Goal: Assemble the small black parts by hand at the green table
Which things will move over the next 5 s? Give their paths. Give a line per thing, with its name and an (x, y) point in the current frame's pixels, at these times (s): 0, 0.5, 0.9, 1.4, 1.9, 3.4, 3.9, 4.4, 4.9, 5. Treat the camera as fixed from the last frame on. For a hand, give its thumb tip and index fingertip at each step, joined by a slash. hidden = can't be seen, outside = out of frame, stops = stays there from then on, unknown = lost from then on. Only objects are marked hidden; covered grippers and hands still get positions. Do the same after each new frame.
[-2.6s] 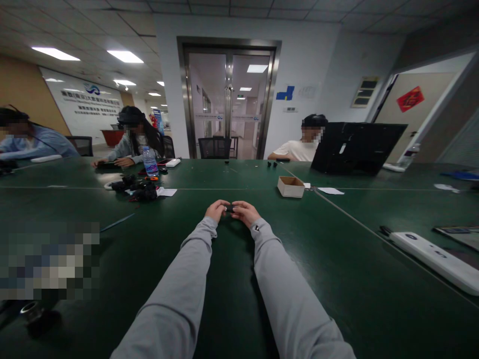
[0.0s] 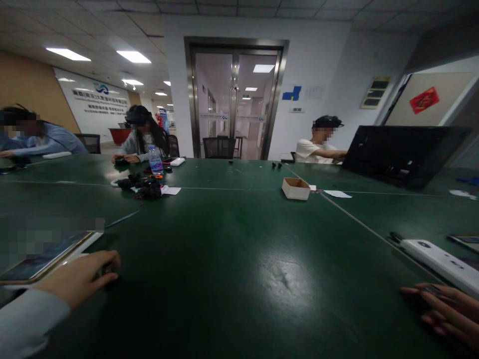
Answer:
small black cylindrical part with silver ring: (106, 269) (191, 225) (211, 212) (227, 202) (231, 203) (233, 204) (234, 202) (232, 204) stops
left hand: (112, 274)/(115, 272) (195, 232)/(197, 228) (217, 217)/(217, 210) (228, 196)/(223, 197) (223, 199)/(228, 200) (229, 204)/(229, 201) (230, 205)/(230, 198) (230, 201)/(229, 202) (227, 199)/(226, 207) (227, 199)/(225, 208)

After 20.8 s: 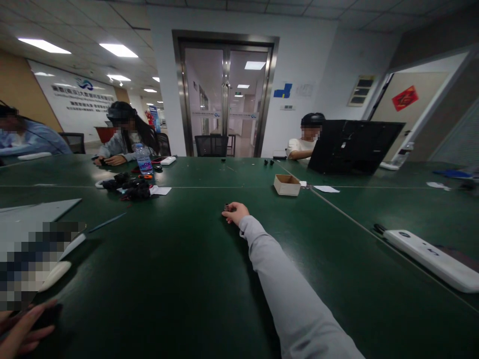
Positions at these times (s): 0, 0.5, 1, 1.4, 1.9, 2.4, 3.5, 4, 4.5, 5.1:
small black and silver insert: hidden hidden hidden hidden (224, 207) (214, 202) (218, 205) stops
right hand: (222, 214)/(226, 211) (223, 216)/(226, 211) (223, 213)/(226, 208) (226, 211)/(227, 206) (230, 205)/(233, 199) (227, 206)/(227, 200) stops

